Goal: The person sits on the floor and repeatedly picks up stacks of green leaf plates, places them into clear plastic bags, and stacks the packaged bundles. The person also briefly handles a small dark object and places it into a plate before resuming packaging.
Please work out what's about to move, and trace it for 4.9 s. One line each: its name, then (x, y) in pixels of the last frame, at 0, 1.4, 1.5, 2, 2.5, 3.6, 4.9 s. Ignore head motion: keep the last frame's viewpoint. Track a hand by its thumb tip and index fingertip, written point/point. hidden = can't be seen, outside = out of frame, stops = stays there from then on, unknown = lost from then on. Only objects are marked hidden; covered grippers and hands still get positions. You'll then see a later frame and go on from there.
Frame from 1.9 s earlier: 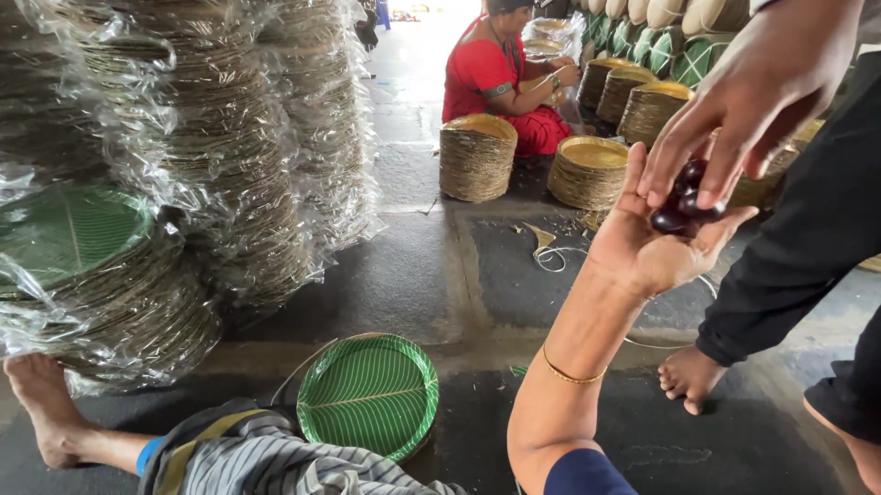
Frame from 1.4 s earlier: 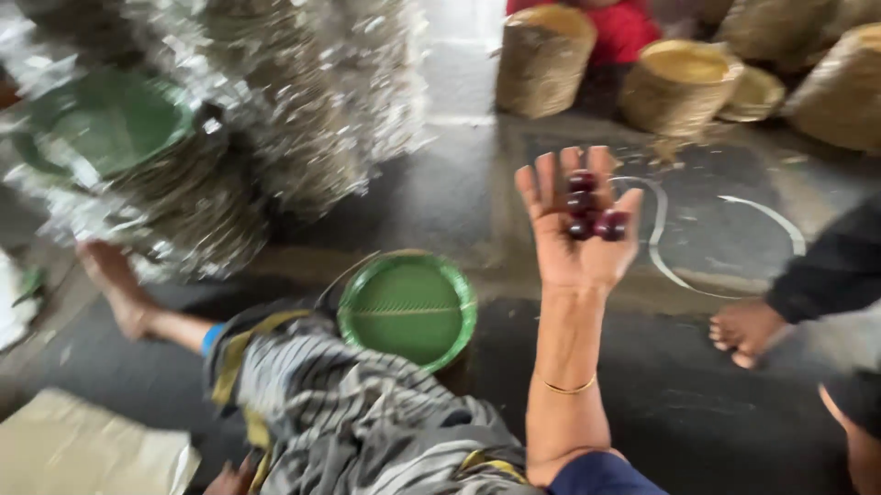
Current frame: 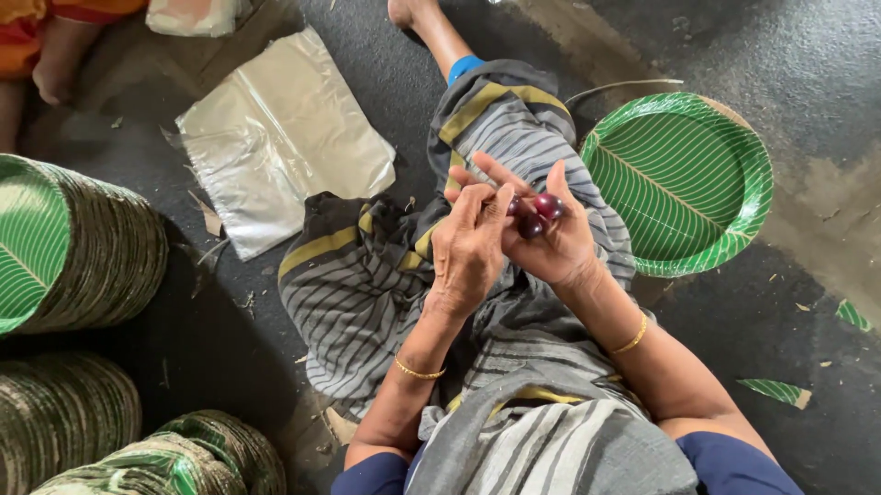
handful of dark purple fruits: (534, 213) (500, 212) (503, 221) hidden hidden (501, 196) (296, 271)
green leaf plate with brown underside: hidden hidden hidden hidden outside outside (214, 386)
left hand: (504, 216)/(509, 185) outside outside (616, 167)/(602, 151) (599, 100)/(588, 98) outside (297, 394)/(252, 388)
right hand: (566, 157)/(474, 158) (515, 168)/(482, 195) (518, 178)/(485, 205) (536, 235)/(513, 264) (562, 181)/(537, 211) (500, 157)/(477, 181) (278, 243)/(275, 266)

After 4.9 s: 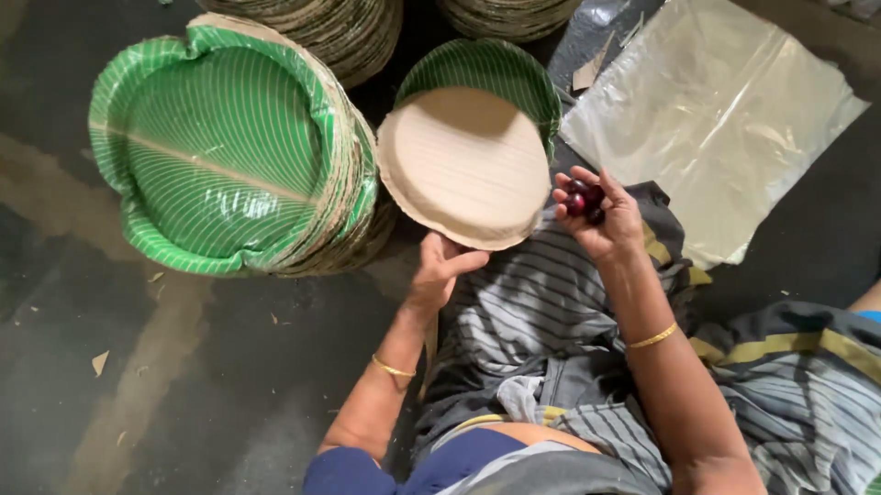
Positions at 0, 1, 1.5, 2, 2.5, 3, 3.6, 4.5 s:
handful of dark purple fruits: (585, 201) (517, 199) (490, 199) stops
single dark purple fruit: hidden hidden hidden hidden hidden (676, 322) (742, 364) (699, 353)
green leaf plate with brown underside: (463, 168) (221, 132) (236, 121) stops
left hand: (485, 260)/(466, 205) (305, 264)/(305, 224) (455, 223)/(456, 212) (464, 202)/(459, 191) (496, 188)/(493, 181) (665, 301)/(650, 318) (724, 351)/(729, 341) (682, 319)/(673, 335)
right hand: (610, 170)/(577, 171) (497, 174)/(492, 156) (505, 197)/(504, 159) (602, 172)/(589, 178) (668, 314)/(660, 303) (685, 351)/(705, 311) (723, 375)/(751, 348) (703, 374)/(719, 346)

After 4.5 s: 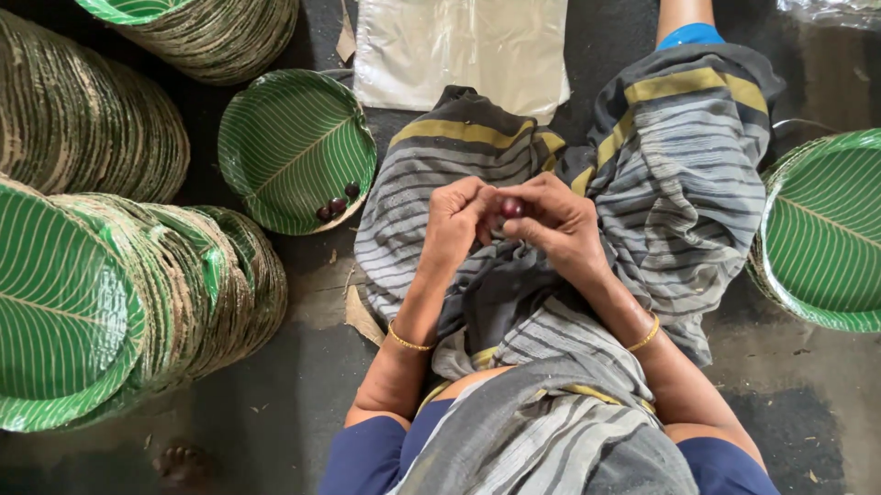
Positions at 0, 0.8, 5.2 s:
single dark purple fruit: (511, 208) (521, 208) (202, 155)
left hand: (490, 190)/(495, 207) (515, 207)/(513, 204) (388, 166)/(355, 145)
right hand: (512, 224)/(507, 194) (540, 192)/(516, 216) (240, 151)/(184, 125)

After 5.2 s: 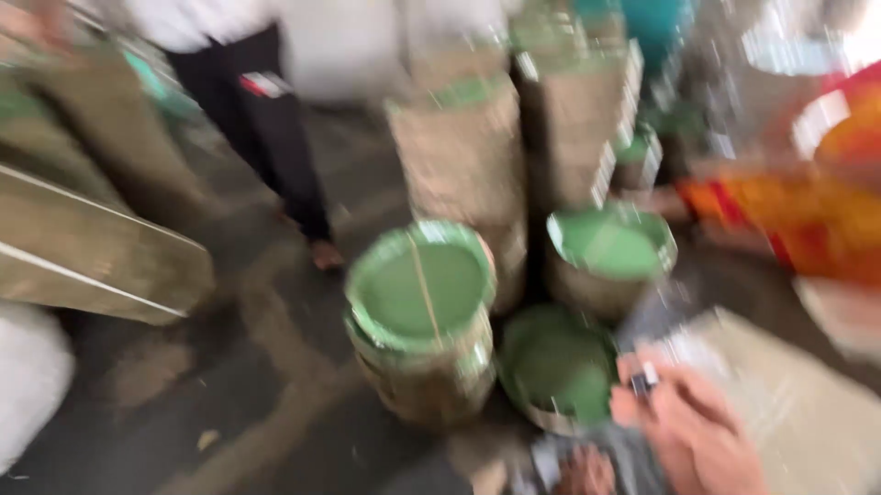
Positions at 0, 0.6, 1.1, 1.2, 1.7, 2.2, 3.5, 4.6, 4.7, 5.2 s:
single dark purple fruit: (641, 381) outside hidden hidden hidden hidden hidden hidden hidden hidden
clear plastic bag: hidden hidden hidden hidden hidden hidden (736, 453) outside outside outside
left hand: (612, 487)/(603, 449) outside outside outside outside outside outside outside outside outside
right hand: (665, 394)/(644, 368) outside outside unknown

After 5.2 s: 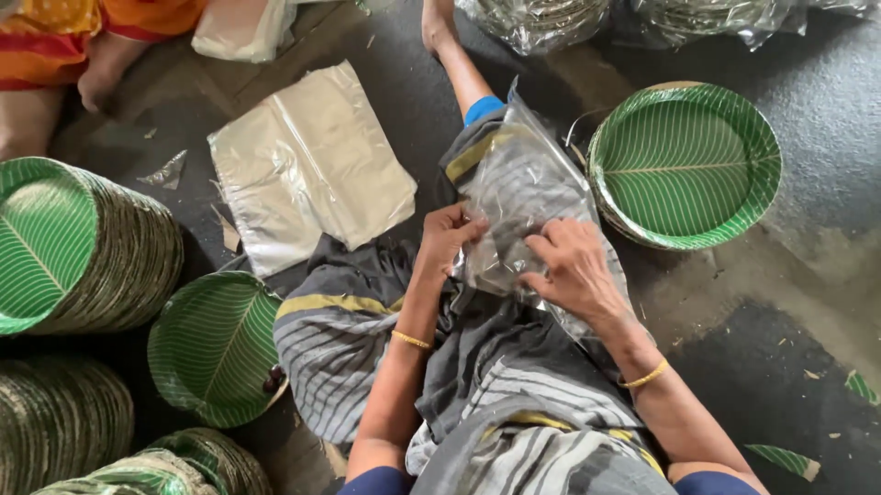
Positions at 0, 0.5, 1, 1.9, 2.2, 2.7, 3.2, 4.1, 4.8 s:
small stack of green leaf plates: (684, 166) (684, 166) (684, 166) (684, 166) (684, 166) (684, 166) (706, 157) (474, 258) (466, 266)
clear plastic bag: (534, 213) (536, 225) (554, 214) (486, 210) (497, 208) (458, 219) (249, 205) (366, 326) (366, 326)
left hand: (484, 220)/(479, 226) (493, 232)/(487, 229) (436, 212)/(441, 220) (444, 224)/(444, 216) (553, 239)/(541, 235) (341, 185)/(336, 189) (183, 241)/(174, 223) (463, 275)/(475, 254) (490, 312)/(474, 289)
right hand: (524, 278)/(530, 244) (526, 285)/(528, 266) (664, 196)/(651, 199) (556, 217)/(561, 220) (549, 245)/(554, 237) (637, 236)/(615, 246) (702, 228)/(702, 225) (465, 151)/(439, 140) (460, 166)/(439, 157)

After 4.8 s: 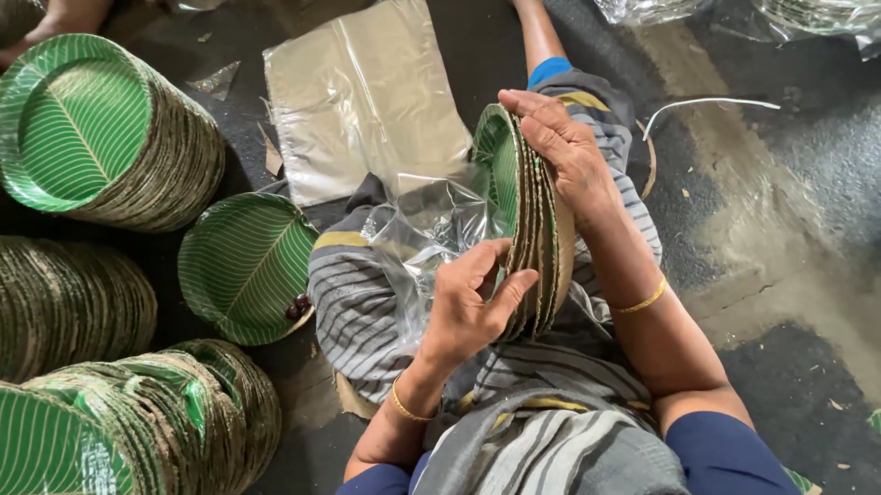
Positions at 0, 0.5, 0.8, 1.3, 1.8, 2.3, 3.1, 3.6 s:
small stack of green leaf plates: (526, 220) (531, 227) (533, 225) (537, 228) (585, 214) (606, 218) stops
clear plastic bag: (429, 241) (429, 241) (429, 241) (429, 241) (530, 193) (568, 179) (580, 126) outside
left hand: (533, 275)/(521, 250) (519, 280)/(521, 259) (517, 274)/(518, 259) (527, 275)/(529, 260) (443, 183)/(456, 171) (586, 188)/(606, 177) (437, 161)/(442, 149) (404, 60)/(422, 6)
right hand: (530, 124)/(508, 112) (538, 131)/(510, 112) (582, 109)/(513, 110) (608, 112)/(521, 108) (679, 217)/(671, 146) (579, 234)/(637, 118) (645, 146)/(637, 124) (653, 66)/(663, 58)

